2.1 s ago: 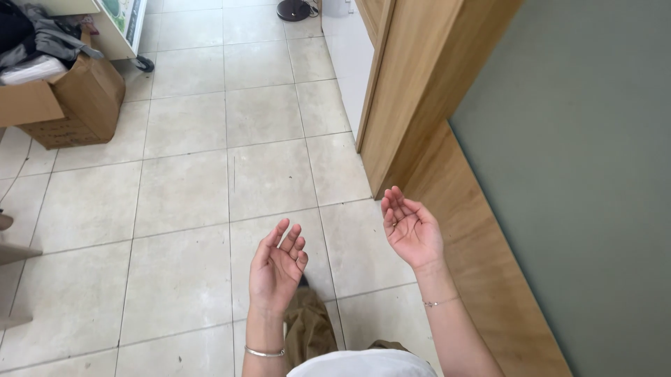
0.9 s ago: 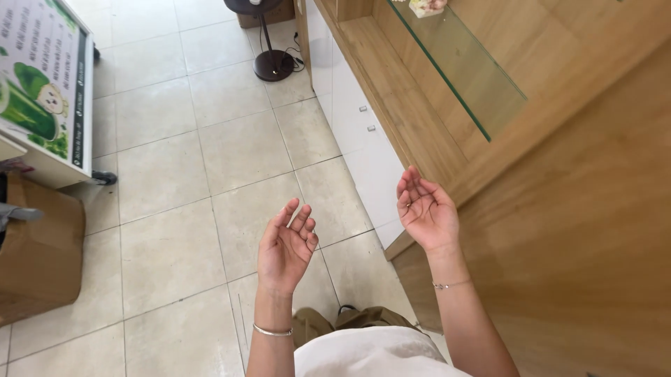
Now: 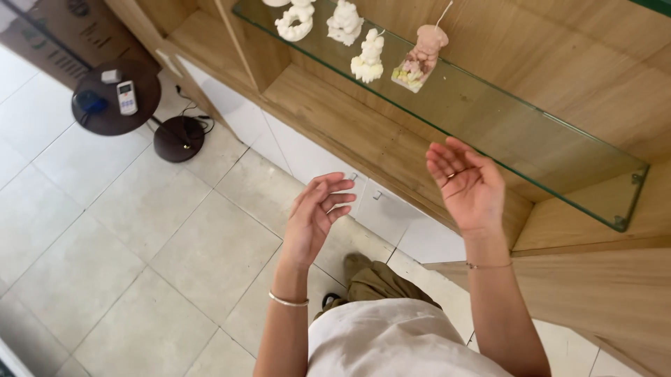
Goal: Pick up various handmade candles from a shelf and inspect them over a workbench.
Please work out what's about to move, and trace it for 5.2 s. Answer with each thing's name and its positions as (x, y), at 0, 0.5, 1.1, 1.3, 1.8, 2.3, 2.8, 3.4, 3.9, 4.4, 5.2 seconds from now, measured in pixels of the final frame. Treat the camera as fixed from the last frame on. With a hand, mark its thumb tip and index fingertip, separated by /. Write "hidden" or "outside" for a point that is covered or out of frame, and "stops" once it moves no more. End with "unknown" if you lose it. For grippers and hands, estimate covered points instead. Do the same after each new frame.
pink bear candle with floral base: (419, 59) (419, 59) (418, 59) (419, 55) (436, 56) (393, 72) (396, 83) (405, 118) (470, 204) outside outside
left hand: (320, 184)/(341, 175) (386, 108)/(382, 90) (391, 97)/(392, 70) (390, 101)/(392, 74) (396, 83)/(391, 59) (376, 58)/(411, 82) (382, 66)/(413, 95) (400, 101)/(424, 138) (471, 169)/(496, 210) outside outside
right hand: (472, 154)/(451, 141) (461, 63)/(471, 44) (431, 55)/(438, 44) (423, 55)/(435, 43) (446, 55)/(457, 47) (404, 68)/(417, 49) (429, 56)/(435, 58) (481, 78)/(458, 86) (503, 245)/(492, 208) outside outside

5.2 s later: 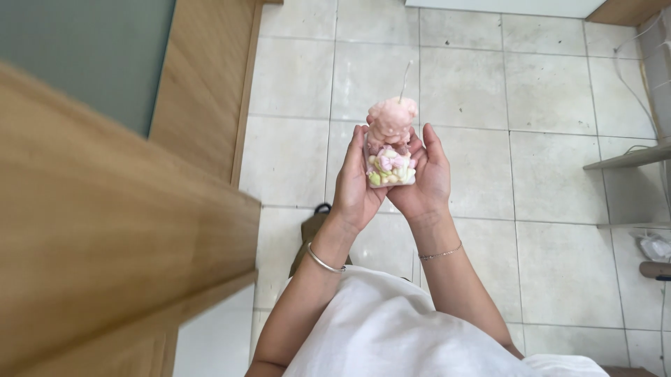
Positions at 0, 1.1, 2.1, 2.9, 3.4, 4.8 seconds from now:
pink bear candle with floral base: (390, 141) outside outside outside outside outside
left hand: (355, 129)/(394, 126) outside outside outside outside outside
right hand: (428, 127)/(393, 115) outside outside outside outside outside

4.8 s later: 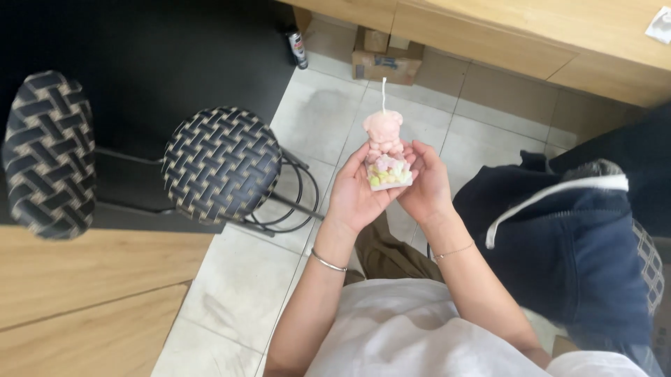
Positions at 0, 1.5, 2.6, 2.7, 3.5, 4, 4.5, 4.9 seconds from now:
pink bear candle with floral base: (386, 150) outside outside outside outside outside outside outside
left hand: (366, 146)/(395, 139) outside outside outside outside outside outside outside
right hand: (417, 142)/(397, 141) outside outside outside outside outside outside outside

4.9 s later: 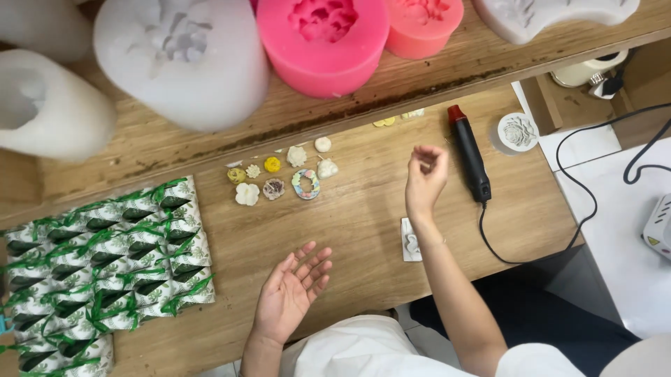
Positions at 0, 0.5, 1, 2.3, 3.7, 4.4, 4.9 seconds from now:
left hand: (290, 258)/(313, 246) (192, 315)/(216, 285) outside outside outside outside outside
right hand: (413, 152)/(420, 148) (340, 206)/(339, 206) (194, 333)/(189, 335) outside outside outside outside

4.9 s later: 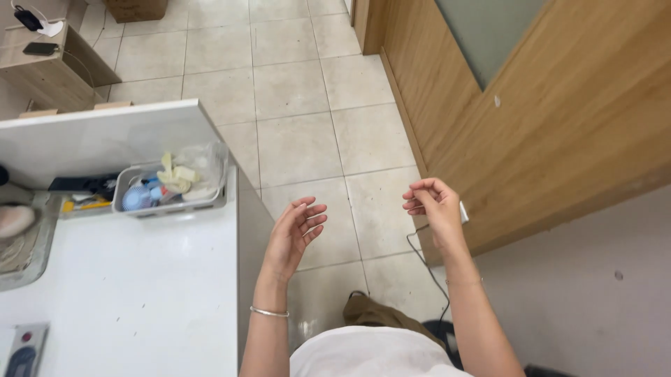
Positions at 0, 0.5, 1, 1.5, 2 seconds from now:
left hand: (301, 206)/(313, 200) (294, 63)/(303, 63) outside outside outside
right hand: (419, 188)/(414, 189) (388, 54)/(384, 56) outside outside outside

